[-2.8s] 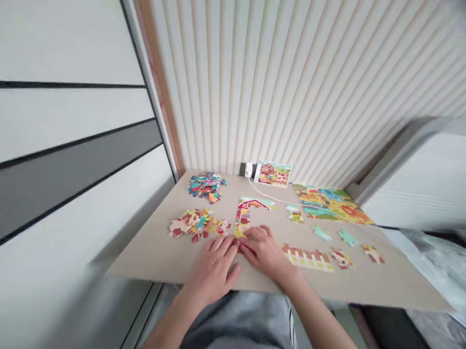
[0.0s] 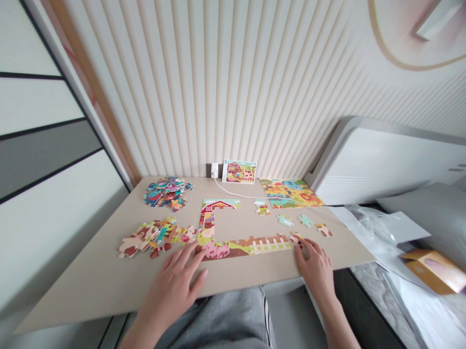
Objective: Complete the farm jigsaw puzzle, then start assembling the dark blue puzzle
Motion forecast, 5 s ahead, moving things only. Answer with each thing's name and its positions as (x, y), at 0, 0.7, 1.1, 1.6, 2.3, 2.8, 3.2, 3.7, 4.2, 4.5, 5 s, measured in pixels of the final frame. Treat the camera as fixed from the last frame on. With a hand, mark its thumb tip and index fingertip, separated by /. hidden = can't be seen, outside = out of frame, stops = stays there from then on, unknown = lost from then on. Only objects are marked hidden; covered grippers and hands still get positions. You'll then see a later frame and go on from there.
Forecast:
mint sky puzzle piece with cloud: (305, 220) (305, 220) (305, 220) (305, 220) (299, 216) (293, 213) (280, 214) (247, 203) (240, 201) stops
right hand: (298, 247)/(299, 239) (321, 230)/(325, 226) (322, 231)/(323, 228) (321, 231)/(322, 228) (285, 224)/(282, 214) (287, 213)/(287, 212) (285, 214)/(282, 207) (251, 199)/(253, 200) (249, 201)/(250, 201) (250, 201)/(250, 202) (258, 201)/(257, 200)

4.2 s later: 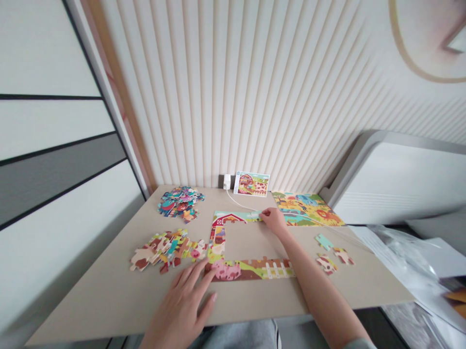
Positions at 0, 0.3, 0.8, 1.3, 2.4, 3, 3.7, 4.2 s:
mint sky puzzle piece: (324, 241) (324, 241) (324, 241) (324, 241) (327, 240) (322, 238) (263, 215) (265, 217)
left hand: (211, 293)/(218, 269) (211, 293)/(218, 268) (211, 293)/(218, 269) (212, 293)/(218, 267) (211, 295)/(217, 268) (208, 245)/(212, 227) (236, 233)/(240, 219) (231, 238)/(236, 225)
right hand: (262, 215)/(262, 215) (263, 216)/(263, 216) (271, 216)/(269, 215) (278, 223)/(279, 222) (324, 245)/(323, 238) (326, 245)/(322, 236) (269, 218)/(263, 210) (273, 221)/(268, 212)

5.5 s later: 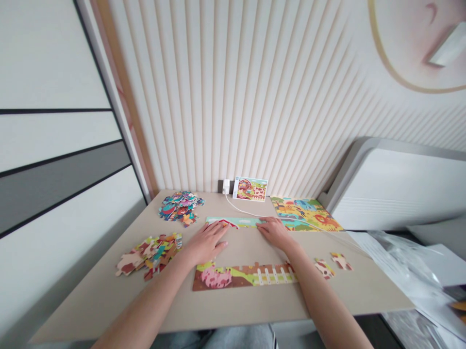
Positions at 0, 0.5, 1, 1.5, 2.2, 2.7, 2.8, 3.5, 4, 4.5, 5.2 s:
cow-patterned puzzle piece: (324, 269) (324, 269) (324, 269) (324, 269) (324, 269) (324, 269) (324, 269) (324, 269) (324, 269) (324, 267) (280, 243)
left hand: (226, 244)/(228, 226) (216, 229)/(218, 222) (211, 230)/(216, 227) (206, 231)/(212, 226) (207, 230)/(212, 226) (207, 230)/(212, 226) (206, 229)/(212, 225) (207, 296)/(216, 280) (205, 294)/(211, 279) (202, 292)/(205, 276) (203, 292)/(207, 281)
right hand: (259, 228)/(256, 227) (271, 232)/(271, 219) (272, 234)/(271, 219) (272, 235)/(268, 218) (269, 231)/(264, 226) (273, 228)/(269, 228) (273, 229)/(269, 228) (295, 273)/(291, 273) (301, 273)/(294, 269) (326, 278)/(329, 266) (281, 250)/(283, 240)

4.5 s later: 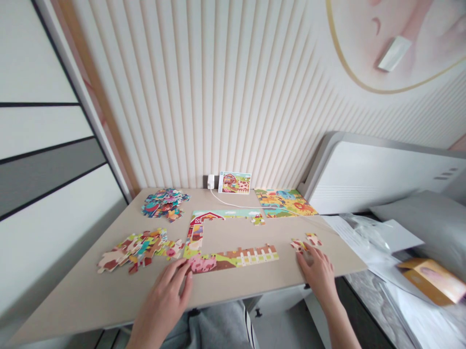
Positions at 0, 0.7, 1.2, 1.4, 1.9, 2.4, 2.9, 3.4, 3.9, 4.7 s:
cow-patterned puzzle piece: (299, 245) (262, 229) stops
cream and brown puzzle piece: (313, 239) (313, 239) (313, 239) (313, 239) (313, 239) (313, 239) (312, 237) (295, 239) (288, 239) (281, 235)
right hand: (301, 254)/(304, 244) (263, 234)/(265, 226) (261, 235)/(263, 229) (263, 234)/(263, 228) (268, 235)/(262, 229) (266, 233)/(260, 228) (311, 238)/(313, 236) (295, 239)/(297, 231) (289, 235)/(291, 231) (287, 235)/(287, 228)

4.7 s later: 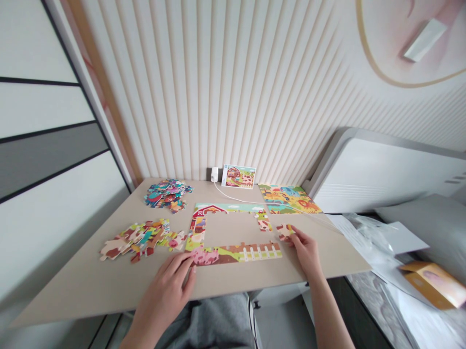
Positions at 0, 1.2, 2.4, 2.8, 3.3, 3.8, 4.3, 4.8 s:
cream and brown puzzle piece: (285, 232) (268, 238) stops
left hand: (193, 270)/(197, 258) (193, 269)/(198, 258) (193, 270)/(197, 258) (194, 273)/(200, 259) (191, 274)/(202, 259) (184, 279)/(202, 259) (184, 264)/(188, 247) (176, 257)/(183, 241)
right hand: (291, 232)/(291, 225) (274, 241)/(268, 235) (277, 237)/(272, 232) (278, 237)/(273, 233) (278, 237)/(273, 232) (277, 238)/(271, 232) stops

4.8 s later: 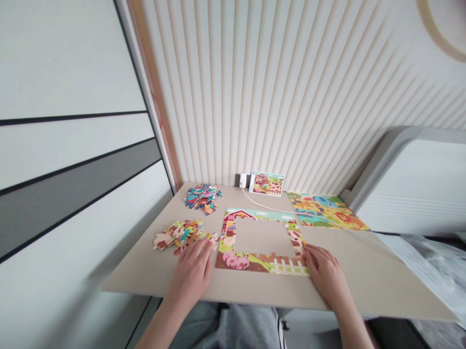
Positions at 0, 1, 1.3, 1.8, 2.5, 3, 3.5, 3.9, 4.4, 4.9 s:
red barn puzzle piece: hidden (195, 230) (196, 228) (207, 216) (239, 229) (247, 224) (244, 221) (244, 222) (254, 216) (248, 223)
left hand: (209, 256)/(215, 243) (199, 233)/(196, 231) (198, 233)/(195, 233) (213, 218)/(213, 220) (239, 210)/(241, 200) (227, 216)/(231, 216) (229, 219)/(233, 220) (228, 220)/(232, 221) (236, 221)/(241, 209) (246, 237)/(248, 214)
right hand: (308, 255)/(303, 249) (308, 256)/(303, 250) (308, 256)/(304, 250) (312, 250)/(307, 244) (243, 223)/(238, 221) (252, 220)/(250, 221) (250, 218)/(249, 219) (250, 219)/(249, 221) (261, 212)/(258, 211) (255, 218)/(250, 217)

